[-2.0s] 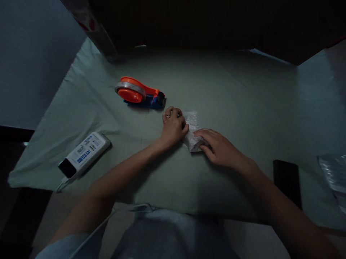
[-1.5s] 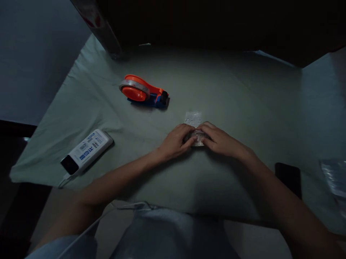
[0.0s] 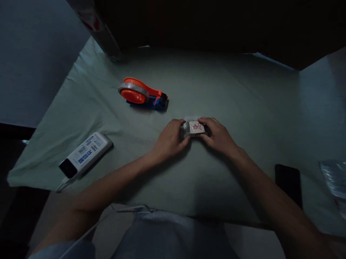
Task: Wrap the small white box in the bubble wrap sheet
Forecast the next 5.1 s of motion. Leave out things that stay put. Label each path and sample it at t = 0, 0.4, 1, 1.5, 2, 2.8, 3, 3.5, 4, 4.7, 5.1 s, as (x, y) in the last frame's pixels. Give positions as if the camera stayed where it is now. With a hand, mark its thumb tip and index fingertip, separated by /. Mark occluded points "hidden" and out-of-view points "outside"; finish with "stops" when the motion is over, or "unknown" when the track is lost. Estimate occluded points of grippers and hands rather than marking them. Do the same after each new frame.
small white box with red logo: (196, 127) (196, 139) (194, 132) (194, 124) (196, 120) (191, 147) (191, 151) (190, 156) (191, 156) (194, 163) (193, 158)
clear bubble wrap sheet: (195, 127) (196, 139) (194, 132) (193, 124) (195, 120) (190, 146) (189, 150) (188, 154) (192, 153) (197, 158) (199, 149)
left hand: (189, 137)/(187, 122) (192, 148)/(195, 140) (191, 126)/(191, 123) (179, 128)/(181, 119) (175, 134)/(179, 122) (192, 157)/(187, 135) (192, 159)/(188, 138) (191, 164)/(189, 142) (190, 164)/(190, 138) (189, 174)/(197, 147) (184, 165)/(192, 155)
right hand: (197, 133)/(196, 121) (198, 146)/(195, 134) (198, 137)/(193, 123) (195, 126)/(192, 121) (193, 129)/(195, 111) (210, 137)/(206, 134) (201, 154)/(201, 143) (199, 155)/(196, 154) (210, 145)/(207, 149) (214, 136)/(214, 140) (213, 126)/(214, 131)

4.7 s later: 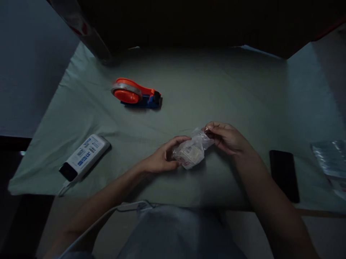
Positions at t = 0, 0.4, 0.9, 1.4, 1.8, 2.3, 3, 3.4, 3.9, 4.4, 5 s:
small white box with red logo: (190, 155) (190, 151) (190, 154) (191, 154) (191, 152) (191, 152) (219, 137) (230, 136) (230, 137) (230, 137) (225, 139)
clear bubble wrap sheet: (192, 149) (194, 141) (194, 137) (198, 141) (195, 145) (194, 139) (189, 144) (185, 140) (184, 143) stops
left hand: (185, 165)/(191, 140) (181, 158)/(188, 148) (183, 162)/(187, 157) (174, 155)/(190, 145) (166, 146)/(169, 138) (181, 151)/(184, 153) (189, 182)/(198, 165) (187, 175)/(194, 158) (188, 180)/(190, 152) (189, 159)/(189, 142) (189, 175)/(201, 163)
right hand: (206, 127)/(207, 131) (205, 117)/(207, 122) (208, 99)/(204, 107) (209, 144)/(207, 127) (217, 142)/(218, 127) (205, 157)/(200, 147) (212, 144)/(220, 135) (222, 141)/(235, 126) (197, 174)/(199, 168) (191, 156)/(189, 141) (215, 145)/(223, 129)

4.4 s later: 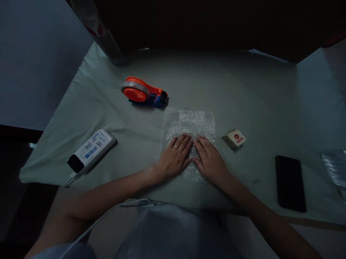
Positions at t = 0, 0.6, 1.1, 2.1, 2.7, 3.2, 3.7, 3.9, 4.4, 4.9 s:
small white box with red logo: (235, 139) (230, 141) (206, 143) (193, 147) stops
clear bubble wrap sheet: (189, 141) (190, 143) (193, 146) (193, 145) (193, 139) (193, 135) stops
left hand: (192, 159)/(193, 142) (191, 175)/(204, 164) (204, 188)/(210, 169) (190, 189)/(203, 173) (186, 178)/(186, 164) (184, 144)/(179, 147) (183, 144)/(179, 147) (184, 144)/(180, 146) (168, 141)/(160, 146) (175, 143)/(173, 137)
right hand: (194, 156)/(193, 141) (219, 146)/(228, 131) (208, 149)/(203, 131) (202, 161)/(202, 148) (216, 162)/(211, 164) (212, 144)/(211, 150) (211, 148)/(210, 143) (196, 161)/(187, 153) (193, 158)/(187, 148) (191, 159)/(185, 148)

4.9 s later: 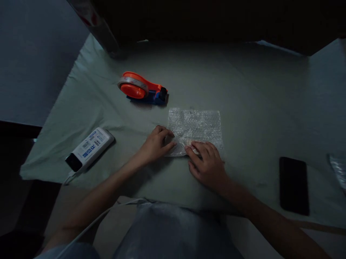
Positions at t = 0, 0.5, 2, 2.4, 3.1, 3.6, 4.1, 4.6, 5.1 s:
clear bubble wrap sheet: (195, 133) (198, 133) (195, 132) (202, 132) (205, 133) (203, 134) (204, 134) (202, 132) (194, 129)
left hand: (175, 143)/(174, 136) (177, 140)/(175, 142) (178, 147)/(173, 148) (185, 145)/(186, 137) (190, 154)/(194, 151) (192, 161)/(197, 157) (194, 158)/(197, 155) (196, 159)/(197, 157) (193, 158)/(198, 156)
right hand: (191, 160)/(186, 148) (192, 159)/(187, 147) (192, 159)/(185, 147) (193, 161)/(187, 147) (200, 160)/(192, 150) (217, 153)/(210, 145) (218, 151)/(226, 143) (208, 146)/(217, 134) (196, 148)/(196, 137)

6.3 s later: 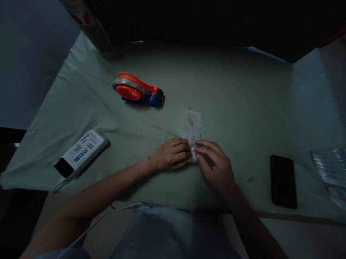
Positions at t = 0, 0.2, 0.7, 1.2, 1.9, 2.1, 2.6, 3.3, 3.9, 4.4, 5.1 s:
small white box with red logo: (191, 153) (188, 153) (189, 152) (189, 151) (189, 151) (189, 151) (189, 150) (190, 151) (190, 148) (190, 136) (190, 124)
clear bubble wrap sheet: (190, 135) (191, 136) (191, 136) (190, 136) (190, 136) (190, 136) (189, 135) (189, 135) (190, 133) (190, 127) (190, 122)
left hand: (187, 161)/(191, 159) (179, 148)/(188, 147) (182, 139)/(191, 136) (182, 138)/(190, 130) (187, 119)/(190, 111) (189, 116)/(190, 112) (182, 113)/(182, 113) (187, 163)/(191, 144) (183, 156)/(191, 148) (188, 137)/(189, 131) (190, 118)/(185, 123)
right hand: (198, 155)/(192, 151) (194, 157)/(187, 152) (196, 155)/(191, 151) (193, 155)/(189, 139) (193, 154)/(190, 138) (193, 154)/(190, 138) (193, 154)/(188, 137) (193, 154)/(190, 136) (196, 155)/(188, 145) (188, 146)/(189, 126) (190, 134)/(187, 119)

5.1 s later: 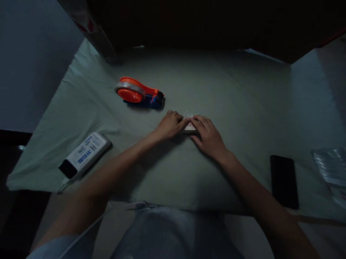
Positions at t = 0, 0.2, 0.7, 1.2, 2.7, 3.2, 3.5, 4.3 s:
small white box with red logo: (190, 125) (189, 124) (191, 138) (191, 127) (188, 153) (186, 161) (186, 161) (188, 156)
clear bubble wrap sheet: (190, 124) (189, 123) (191, 136) (191, 127) (187, 152) (186, 158) (185, 159) (193, 140)
left hand: (190, 119)/(185, 124) (189, 125)/(188, 113) (189, 138)/(192, 133) (187, 115)/(188, 119) (187, 160)/(191, 137) (187, 158)/(192, 143) (185, 160)/(194, 150) (186, 163)/(193, 144)
right hand: (191, 135)/(188, 121) (194, 130)/(188, 119) (196, 140)/(192, 131) (195, 132)/(192, 123) (203, 156)/(196, 147) (199, 158)/(192, 157) (196, 159)/(190, 160) (205, 112)/(206, 113)

